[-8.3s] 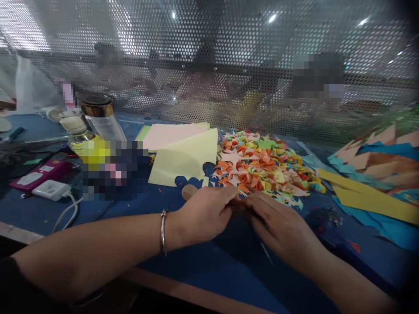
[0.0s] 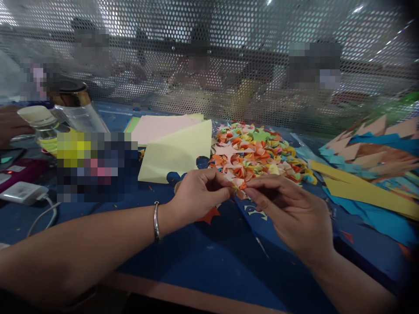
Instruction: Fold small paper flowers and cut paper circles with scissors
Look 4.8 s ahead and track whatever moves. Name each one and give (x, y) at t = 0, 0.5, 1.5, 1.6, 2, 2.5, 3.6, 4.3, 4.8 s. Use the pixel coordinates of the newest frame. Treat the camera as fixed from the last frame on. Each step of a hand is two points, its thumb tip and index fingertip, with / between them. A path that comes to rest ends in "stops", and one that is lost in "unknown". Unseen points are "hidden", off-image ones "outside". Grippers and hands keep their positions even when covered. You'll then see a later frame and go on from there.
left hand: (237, 194)/(228, 192) (232, 191)/(227, 190) (228, 191)/(228, 193) stops
right hand: (248, 190)/(247, 189) (246, 191)/(245, 188) (243, 194)/(243, 191) (243, 194)/(242, 190) (242, 196)/(241, 191) (241, 196)/(241, 189) (244, 193)/(243, 190) stops

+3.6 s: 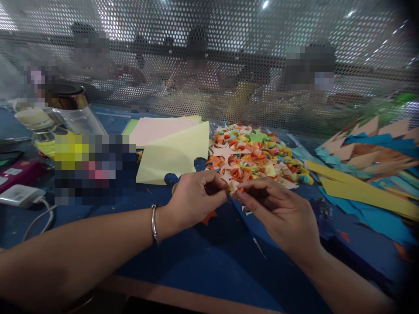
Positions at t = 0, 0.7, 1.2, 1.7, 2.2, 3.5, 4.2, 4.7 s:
small folded paper flower: (233, 188) (228, 185) (231, 188) (227, 180) hidden hidden hidden hidden
orange paper scrap: (209, 217) (209, 217) (209, 217) (209, 217) hidden (201, 219) (241, 206) (281, 147)
left hand: (226, 193)/(224, 196) (224, 190)/(220, 190) (225, 193)/(222, 194) (223, 183)/(225, 180) (223, 199)/(239, 183) (198, 196)/(204, 195) (220, 176)/(220, 172) (195, 167)/(200, 165)
right hand: (240, 193)/(239, 191) (241, 193)/(241, 187) (242, 192)/(240, 187) (250, 193)/(246, 189) (235, 216)/(227, 217) (233, 196)/(232, 199) (240, 188)/(240, 190) (280, 146)/(284, 147)

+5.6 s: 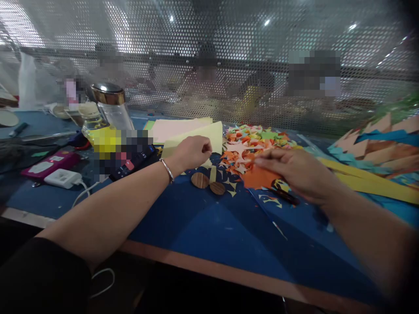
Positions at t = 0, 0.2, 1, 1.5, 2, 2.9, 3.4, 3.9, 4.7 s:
orange paper scrap: (259, 176) (242, 212) (241, 215) stops
larger brown round template: (200, 180) (200, 180) (200, 180) (199, 184) (235, 160) (241, 188) stops
pale yellow paper sheet with cutouts: (195, 133) (195, 133) (195, 133) (195, 133) (195, 133) (195, 148) (219, 132) (238, 138) (236, 144)
narrow pale yellow paper strip: (213, 174) (213, 174) (213, 174) (204, 179) (224, 177) (226, 188) stops
left hand: (207, 154)/(209, 155) (207, 161)/(208, 162) (215, 176)/(215, 170) (198, 190)/(200, 178) (227, 166)/(230, 146) (182, 155)/(181, 131) (202, 125)/(191, 98) (198, 117)/(199, 111) (232, 138)/(237, 140)
right hand: (246, 166)/(248, 171) (231, 188)/(237, 195) (246, 189)/(249, 193) (246, 188)/(248, 192) (246, 176)/(244, 175) (238, 187)/(242, 192) (239, 173)/(239, 175) (248, 162)/(251, 174) (239, 189)/(235, 184)

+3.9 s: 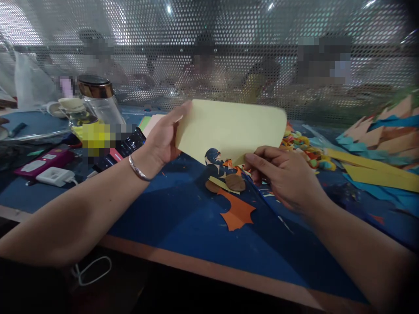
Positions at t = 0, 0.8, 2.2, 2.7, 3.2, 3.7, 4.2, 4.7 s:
larger brown round template: (235, 182) (236, 181) (238, 164) (232, 157) (230, 158) (223, 154) (224, 139) (216, 145)
pale yellow paper sheet with cutouts: (230, 129) (227, 135) (221, 138) (214, 142) (222, 138) (218, 139) (208, 132) (204, 137)
left hand: (189, 109)/(191, 102) (224, 129)/(232, 132) (242, 154)/(251, 154) (242, 157)/(248, 145) (240, 155)/(239, 150) (229, 150)/(227, 145) (229, 136)/(223, 131) (221, 140)/(214, 136)
right hand: (242, 155)/(247, 168) (235, 185)/(232, 179) (241, 158)/(249, 161) (242, 157)/(246, 164) (237, 160)/(244, 167) (248, 177)/(255, 184) (265, 178)/(270, 185) (286, 189)/(287, 194)

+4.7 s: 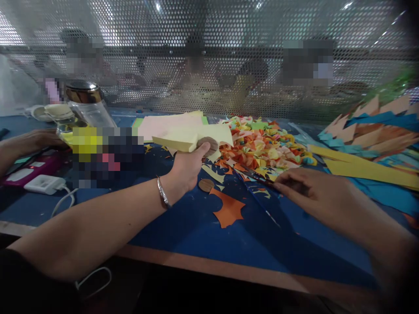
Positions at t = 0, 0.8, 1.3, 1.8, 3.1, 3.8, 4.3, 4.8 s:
larger brown round template: (207, 147) (214, 152) (218, 156) hidden (231, 160) (229, 158) (232, 162) (233, 162)
pale yellow paper sheet with cutouts: (195, 140) (200, 142) (204, 143) hidden (219, 142) (218, 143) (221, 145) (220, 146)
small dark scissors: (263, 181) (252, 165) (245, 166) (248, 167) (254, 166) stops
left hand: (212, 142)/(205, 137) (218, 146)/(212, 143) (222, 149)/(218, 146) unknown
right hand: (272, 186)/(274, 190) (255, 168)/(261, 177) (242, 161)/(249, 174) (244, 160)/(256, 182) (251, 162)/(253, 179) stops

